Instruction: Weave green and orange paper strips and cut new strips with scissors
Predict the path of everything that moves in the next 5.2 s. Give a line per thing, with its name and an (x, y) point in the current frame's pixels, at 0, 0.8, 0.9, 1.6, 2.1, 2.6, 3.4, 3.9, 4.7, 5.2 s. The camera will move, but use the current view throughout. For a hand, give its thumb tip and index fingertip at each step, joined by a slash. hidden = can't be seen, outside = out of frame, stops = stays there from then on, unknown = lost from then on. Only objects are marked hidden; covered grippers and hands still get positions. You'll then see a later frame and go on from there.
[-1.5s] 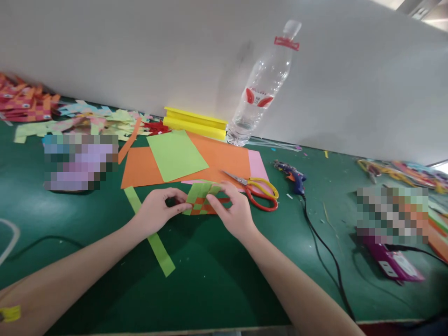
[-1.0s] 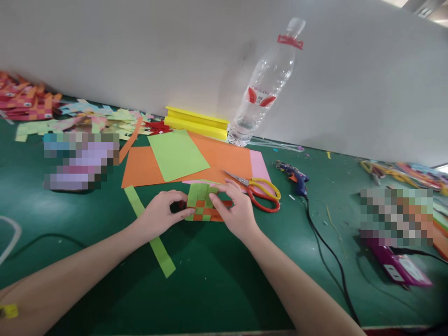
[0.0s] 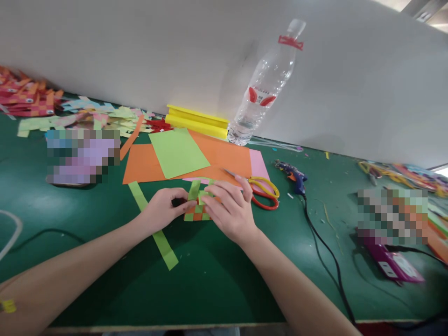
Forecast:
left hand: (197, 203)/(185, 212) (192, 198)/(191, 203) (194, 200)/(193, 203) (196, 204)/(180, 212) (194, 204)/(176, 210) (194, 207)/(186, 213) (196, 203)/(192, 208) (195, 202)/(188, 208) (196, 202)/(194, 205) (195, 202)/(193, 206)
right hand: (210, 201)/(201, 205) (205, 208)/(196, 207) (206, 206)/(196, 205) (204, 201)/(201, 193) (204, 200)/(201, 197) (202, 201)/(199, 197) (205, 199)/(205, 197) stops

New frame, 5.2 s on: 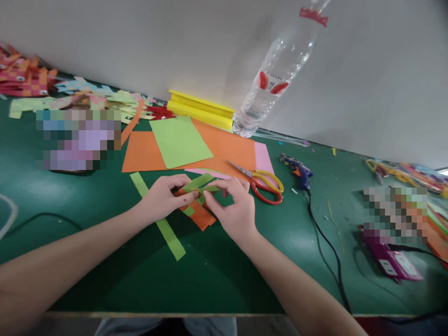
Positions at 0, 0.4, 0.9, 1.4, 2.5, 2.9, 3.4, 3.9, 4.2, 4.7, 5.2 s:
green and orange woven paper piece: (199, 203) (197, 203) (197, 204) (196, 202) (196, 197) (193, 194) (192, 192) (198, 194) (201, 197) stops
left hand: (198, 193)/(196, 197) (199, 194)/(196, 197) (198, 194)/(196, 197) (196, 193)/(193, 196) (194, 189)/(194, 192) (195, 185)/(195, 190) (194, 184)/(196, 188) (197, 187)/(197, 192) (199, 189)/(195, 198) (200, 193)/(191, 200) (199, 190)/(197, 190)
right hand: (208, 191)/(209, 190) (207, 192)/(208, 191) (207, 192)/(207, 190) (205, 194)/(203, 192) (207, 195)/(201, 195) (206, 202)/(195, 197) (203, 203)/(193, 199) (209, 190)/(214, 182) (205, 194)/(204, 194) (205, 196)/(204, 198) (208, 189)/(207, 184)

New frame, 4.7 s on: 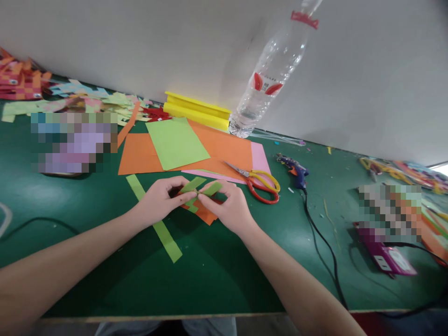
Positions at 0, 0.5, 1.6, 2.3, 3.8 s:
green and orange woven paper piece: (198, 201) (197, 198) (197, 198) (196, 191) (204, 233)
left hand: (196, 194)/(188, 202) (195, 191)/(194, 191) (188, 186)/(191, 182) (193, 192)/(196, 179) (199, 216)/(200, 211)
right hand: (202, 197)/(201, 199) (204, 190)/(203, 185) (208, 198)/(203, 192) (217, 188)/(217, 188) (201, 216)/(199, 171)

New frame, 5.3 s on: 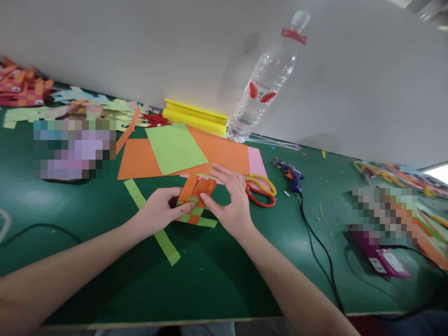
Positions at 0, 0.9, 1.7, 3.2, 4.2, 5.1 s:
green and orange woven paper piece: (196, 203) (193, 208) (192, 209) (189, 206) stops
left hand: (197, 206)/(197, 205) (196, 203)/(190, 212) (195, 202)/(189, 209) (194, 199)/(192, 202) (193, 196)/(187, 204) (191, 197)/(184, 205)
right hand: (206, 193)/(209, 175) (202, 198)/(199, 201) (204, 197)/(199, 202) (201, 198)/(197, 202) (199, 200)/(195, 199) (196, 202)/(195, 204)

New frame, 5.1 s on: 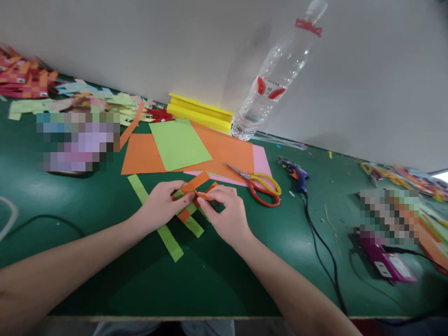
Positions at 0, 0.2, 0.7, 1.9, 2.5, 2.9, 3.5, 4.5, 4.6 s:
green and orange woven paper piece: (191, 203) (190, 204) (194, 203) (195, 200) (197, 199) (200, 209) stops
left hand: (195, 194)/(188, 202) (195, 194)/(190, 202) (197, 194)/(194, 201) (196, 189)/(200, 190) (196, 192)/(197, 196) (201, 203)/(202, 205) (202, 203)/(200, 205) (200, 205)/(198, 208) (199, 204)/(197, 207)
right hand: (200, 199)/(200, 202) (198, 202)/(198, 206) (206, 196)/(201, 195) (204, 199)/(199, 197) (210, 190)/(223, 170) (204, 210)/(200, 201) stops

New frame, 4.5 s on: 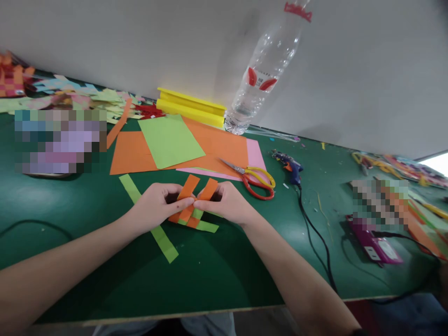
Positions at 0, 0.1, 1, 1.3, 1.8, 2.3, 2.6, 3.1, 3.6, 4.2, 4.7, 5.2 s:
left hand: (192, 201)/(191, 204) (192, 201)/(190, 204) (193, 201)/(190, 204) (192, 201)/(192, 200) (192, 199)/(191, 198) (189, 194)/(193, 186) (190, 196)/(192, 189) (192, 200)/(191, 198) (192, 197)/(192, 195) (190, 197)/(189, 197) stops
right hand: (195, 207)/(191, 200) (196, 206)/(191, 198) (194, 204)/(191, 200) (195, 202)/(194, 202) (196, 201)/(193, 196) (197, 200)/(194, 198) (198, 198)/(194, 194) (195, 198)/(192, 194) (197, 193)/(195, 193) (194, 198)/(193, 199) stops

